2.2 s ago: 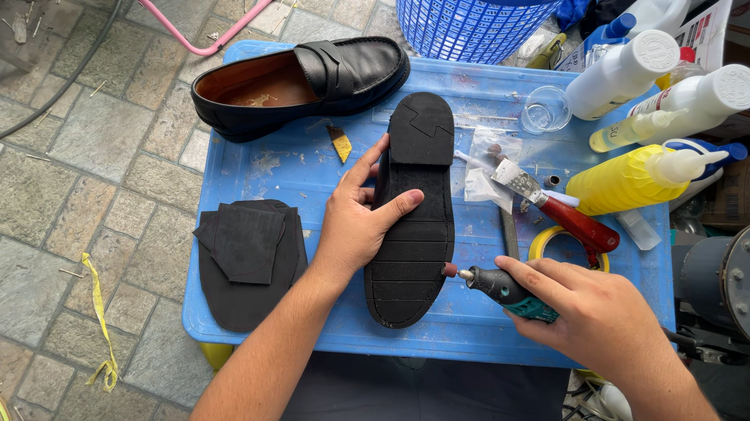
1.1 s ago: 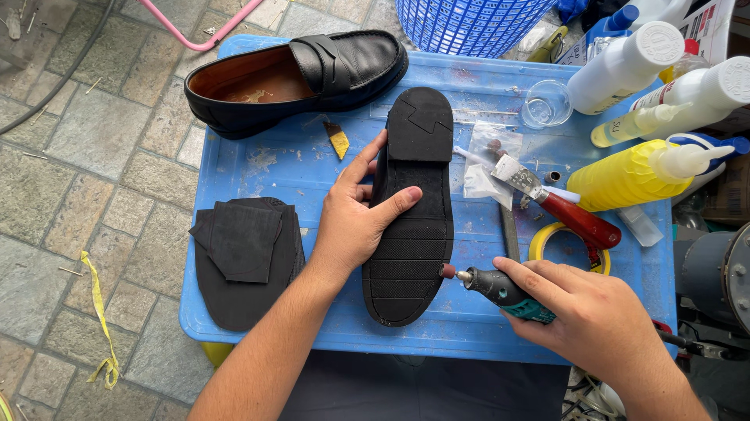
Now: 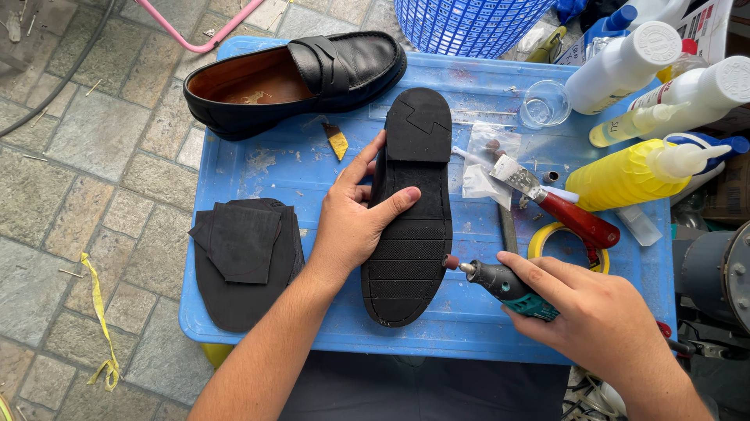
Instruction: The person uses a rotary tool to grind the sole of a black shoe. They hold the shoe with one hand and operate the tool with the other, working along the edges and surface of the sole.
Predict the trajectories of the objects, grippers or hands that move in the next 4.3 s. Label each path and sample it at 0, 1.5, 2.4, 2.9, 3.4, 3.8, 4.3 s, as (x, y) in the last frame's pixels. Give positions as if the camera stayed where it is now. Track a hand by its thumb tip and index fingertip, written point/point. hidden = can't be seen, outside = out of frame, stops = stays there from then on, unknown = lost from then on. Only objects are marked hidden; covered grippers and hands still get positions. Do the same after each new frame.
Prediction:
teal and black rotary tool: (521, 295) (515, 310) (511, 321) (507, 326) (511, 325) (506, 329) (505, 329)
right hand: (511, 315)/(498, 249) (501, 328)/(489, 263) (490, 343)/(487, 269) (490, 346)/(485, 277) (496, 347)/(492, 278) (498, 348)/(486, 281) (499, 352)/(485, 287)

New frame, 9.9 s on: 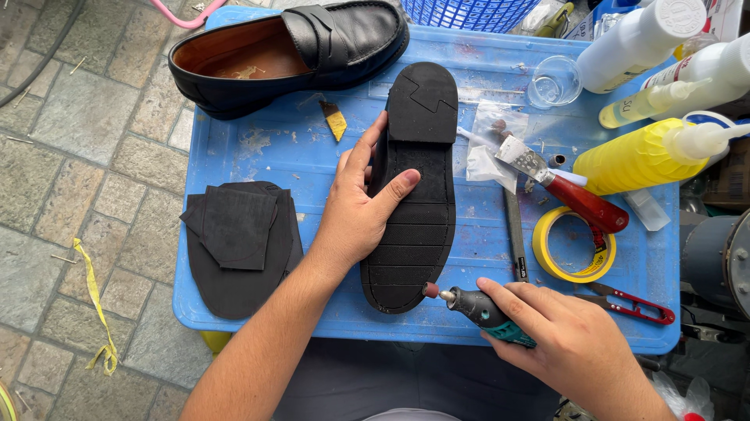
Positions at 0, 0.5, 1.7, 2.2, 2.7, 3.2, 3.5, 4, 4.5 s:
black loafer with ribbed sole: (412, 187) (413, 188) (413, 188) (414, 187) (413, 188) (413, 188) (413, 187) (404, 199) (403, 201)
teal and black rotary tool: (500, 322) (505, 316) (507, 320) (501, 320) (498, 326) (506, 316) (497, 326) (561, 320) (574, 315)
left hand: (415, 175)/(385, 115) (416, 175)/(385, 115) (416, 175)/(384, 115) (417, 174)/(386, 116) (415, 176)/(385, 118) (416, 176)/(385, 116) (417, 177)/(385, 115) (385, 160)/(391, 123) (387, 161)/(388, 127)
right hand: (499, 341)/(485, 277) (498, 335)/(490, 273) (501, 341)/(489, 271) (498, 344)/(483, 276) (494, 347)/(482, 283) (495, 334)/(490, 270) (492, 347)/(479, 285) (530, 340)/(544, 271) (542, 333)/(560, 266)

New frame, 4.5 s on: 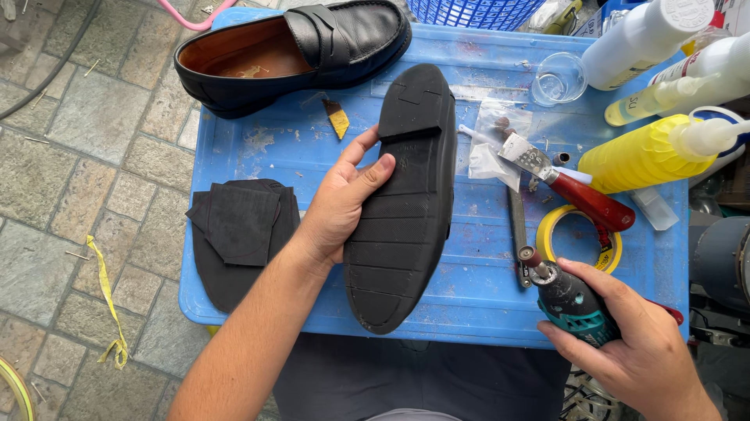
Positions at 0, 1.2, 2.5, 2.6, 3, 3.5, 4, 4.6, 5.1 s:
black loafer with ribbed sole: (405, 198) (413, 200) (415, 199) (414, 200) (417, 199) (422, 197) (430, 219) (435, 223) (400, 259)
teal and black rotary tool: (578, 313) (511, 296) (504, 303) (492, 319) (503, 300) (511, 325) (586, 318) (579, 317) (578, 317)
left hand: (389, 158)/(391, 124) (405, 181)/(398, 124) (405, 180)/(398, 126) (406, 180)/(398, 126) (405, 182)/(396, 126) (409, 180)/(390, 125) (397, 233)/(358, 155) (407, 251)/(423, 203) (394, 297)/(442, 211)
right hand: (545, 331)/(564, 264) (491, 317)/(494, 250) (486, 328)/(484, 261) (478, 344)/(468, 274) (486, 323)/(486, 251) (493, 354)/(493, 281) (561, 338)/(584, 275) (557, 341)/(574, 282) (552, 340)/(567, 269)

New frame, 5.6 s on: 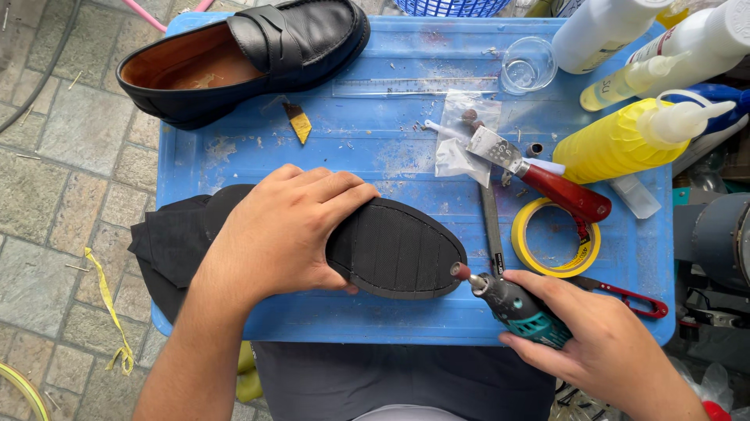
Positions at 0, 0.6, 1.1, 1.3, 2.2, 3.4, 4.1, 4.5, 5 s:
black loafer with ribbed sole: (340, 240) (340, 246) (344, 255) (343, 256) (344, 252) (345, 252) (340, 245) (354, 275) (358, 271)
teal and black rotary tool: (530, 317) (518, 312) (505, 306) (500, 310) (508, 307) (505, 302) (518, 304) (540, 313) (508, 290)
left hand: (347, 280)/(373, 192) (368, 284)/(349, 176) (389, 291)/(344, 185) (388, 294)/(344, 184) (390, 292)/(344, 182) (388, 289)/(351, 184) (363, 296)/(325, 198) (346, 302)/(376, 217) (353, 311)/(380, 220)
right hand: (507, 348)/(509, 274) (495, 323)/(512, 263) (482, 316)/(500, 262) (474, 318)/(492, 264) (491, 321)/(502, 263) (484, 312)/(499, 256) (504, 324)/(514, 263) (518, 345)/(523, 268) (490, 323)/(476, 241)

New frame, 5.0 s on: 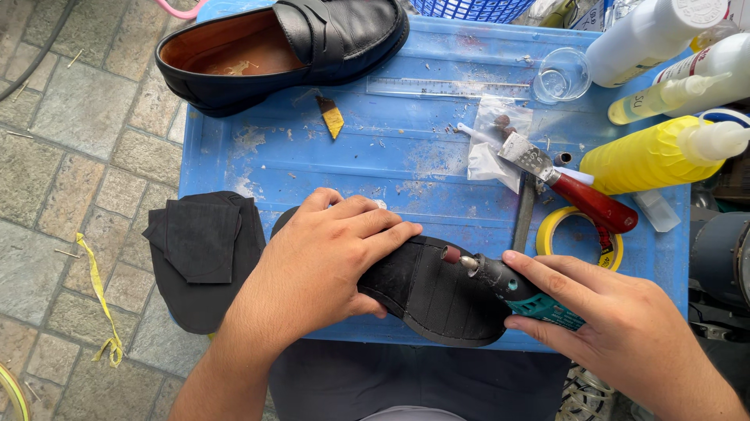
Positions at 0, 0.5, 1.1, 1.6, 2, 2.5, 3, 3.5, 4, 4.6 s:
black loafer with ribbed sole: (389, 275) (388, 282) (399, 268) (399, 267) (398, 267) (398, 267) (399, 264) (400, 265) (400, 256) (399, 258)
teal and black rotary tool: (536, 301) (529, 304) (536, 297) (530, 297) (528, 297) (522, 308) (547, 302) (587, 300) (540, 260) (532, 258)
left hand: (381, 315)/(415, 225) (370, 321)/(419, 240) (373, 296)/(435, 223) (373, 295)/(439, 221) (371, 297)/(439, 220) (371, 298)/(441, 219) (384, 303)/(414, 221) (388, 298)/(414, 218) (392, 297)/(413, 213) (388, 300)/(413, 212)
right hand: (515, 332)/(505, 250) (511, 338)/(500, 259) (511, 327)/(512, 247) (508, 323)/(508, 250) (509, 324)/(505, 250) (507, 333)/(499, 257) (529, 330)/(526, 256) (568, 330)/(559, 253) (526, 291)/(509, 221) (522, 285)/(501, 220)

